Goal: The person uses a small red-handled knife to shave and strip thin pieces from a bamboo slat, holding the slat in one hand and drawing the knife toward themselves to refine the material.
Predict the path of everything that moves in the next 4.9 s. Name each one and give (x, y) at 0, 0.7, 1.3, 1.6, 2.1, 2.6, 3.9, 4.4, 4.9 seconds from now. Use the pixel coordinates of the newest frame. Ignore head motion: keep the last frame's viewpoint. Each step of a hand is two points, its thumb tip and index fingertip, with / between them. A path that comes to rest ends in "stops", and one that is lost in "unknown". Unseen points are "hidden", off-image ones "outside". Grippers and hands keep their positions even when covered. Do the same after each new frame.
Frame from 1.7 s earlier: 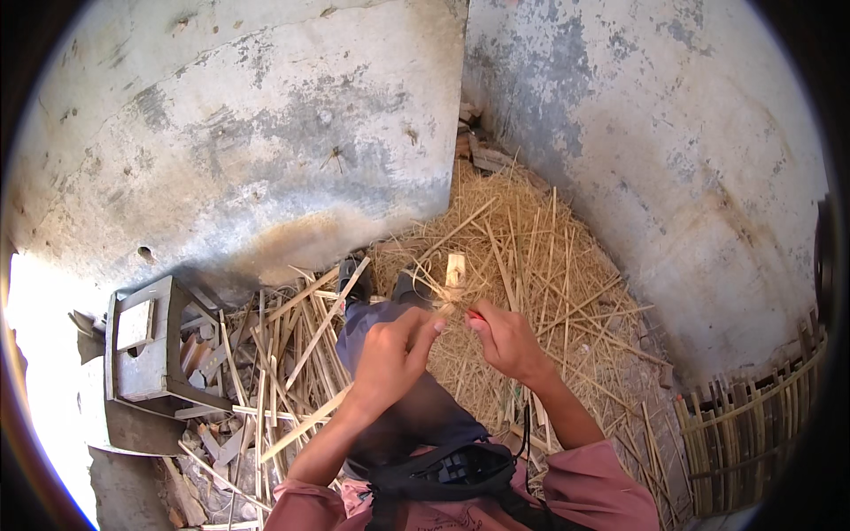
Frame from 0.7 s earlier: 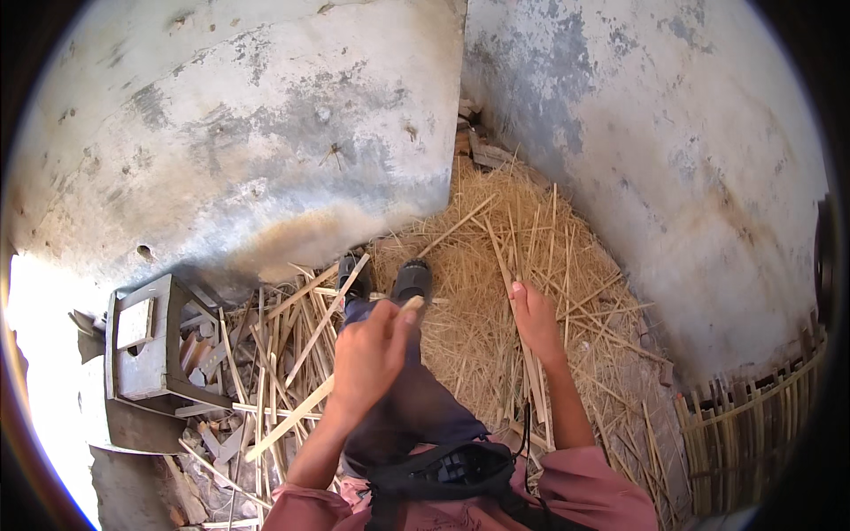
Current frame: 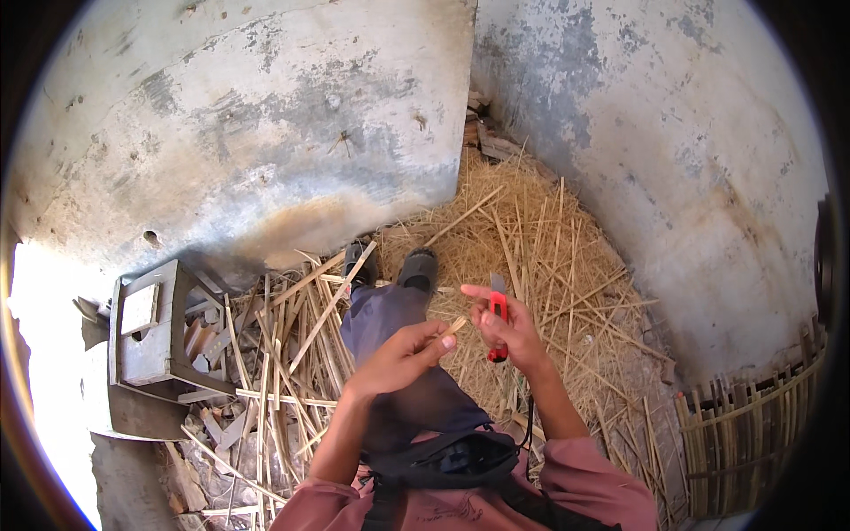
long bamboo slat: (454, 327) (434, 326) (451, 209) (489, 215) (479, 212) (517, 193) (492, 203) (489, 204) (483, 208)
red-handled utility knife: (498, 316) (559, 248) (505, 294) (505, 282) (500, 276) (477, 315) (482, 289) (454, 324) (452, 307)
left hand: (448, 335)/(448, 349) (357, 389)/(355, 352) (388, 352)/(409, 368) (421, 343)/(444, 342) (428, 346)/(443, 329) (421, 336)/(444, 326) (409, 354)/(427, 341) (422, 344)/(430, 340) (416, 347)/(419, 338)
right hand: (479, 314)/(465, 292) (550, 220)/(545, 218) (488, 273)/(479, 254) (469, 277)/(469, 256) (463, 271)/(466, 247) (464, 321)/(469, 299) (466, 295)/(472, 273) (444, 334)/(450, 311) (443, 317)/(451, 300)

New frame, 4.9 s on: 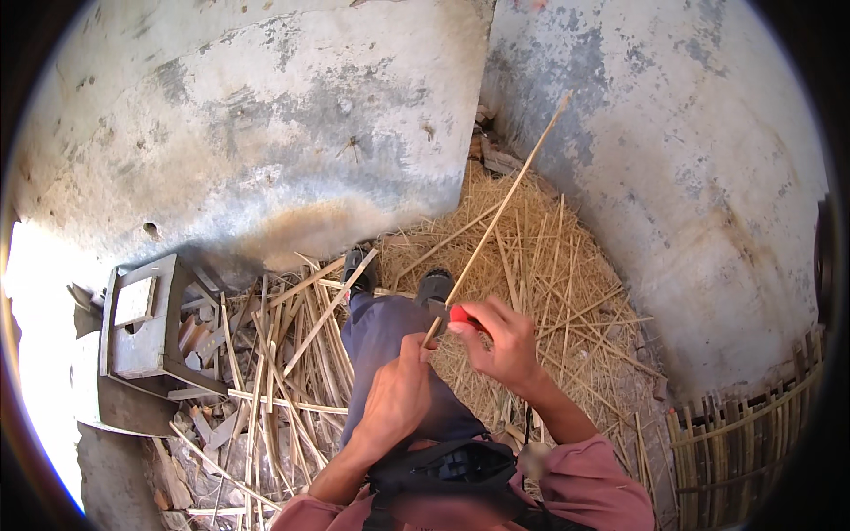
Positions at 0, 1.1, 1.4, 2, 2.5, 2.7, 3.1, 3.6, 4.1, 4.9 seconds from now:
long bamboo slat: (495, 220) (495, 261) (502, 251) (504, 214) (485, 217) (479, 221) (475, 223) (453, 244) (436, 289) (460, 299)
red-handled utility knife: (461, 316) (513, 282) (523, 275) (460, 331) (455, 330) (453, 326) (451, 320) (468, 270) (491, 261) (525, 247)
left hand: (423, 353)/(426, 345) (414, 375)/(407, 358) (420, 346)/(412, 332) (426, 338)/(442, 349) (425, 339)/(430, 348) (422, 342)/(421, 345) (416, 346)/(414, 347) (398, 368)/(396, 368) (368, 405)/(366, 407) (384, 390)/(397, 403)
right hand: (451, 325)/(461, 309) (493, 266)/(484, 255) (498, 257)/(489, 245) (449, 342)/(458, 320) (447, 341)/(452, 321) (443, 337)/(450, 318) (441, 331)/(447, 312) (458, 277)/(465, 265) (528, 202)/(530, 201) (503, 221)/(495, 223)

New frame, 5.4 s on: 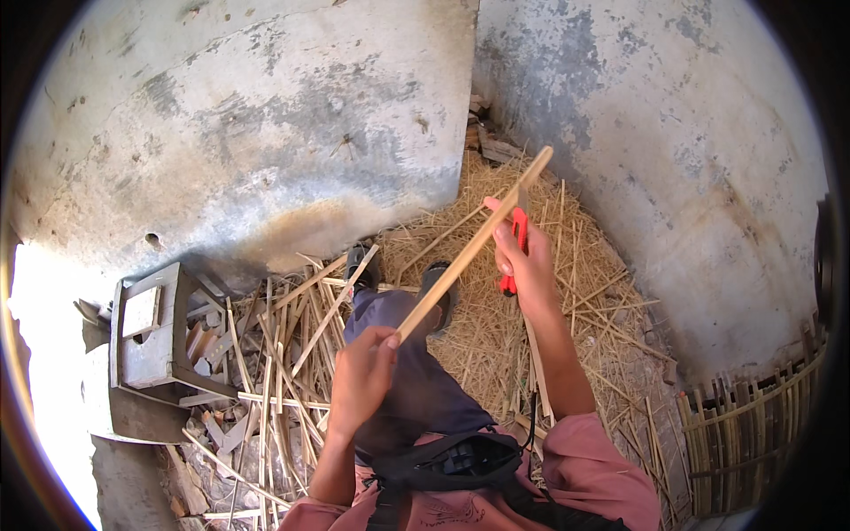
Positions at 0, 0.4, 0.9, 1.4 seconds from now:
long bamboo slat: (471, 250) (458, 221) (468, 219) (473, 216)
red-handled utility knife: (515, 242) (468, 300) (458, 326) (458, 329)
left hand: (394, 341)/(396, 339) (412, 333)/(408, 323) (439, 341)/(418, 309) (437, 338)/(419, 317)
right hand: (498, 226)/(489, 211) (462, 311)/(467, 276) (446, 337)/(459, 319) (444, 340)/(460, 325)

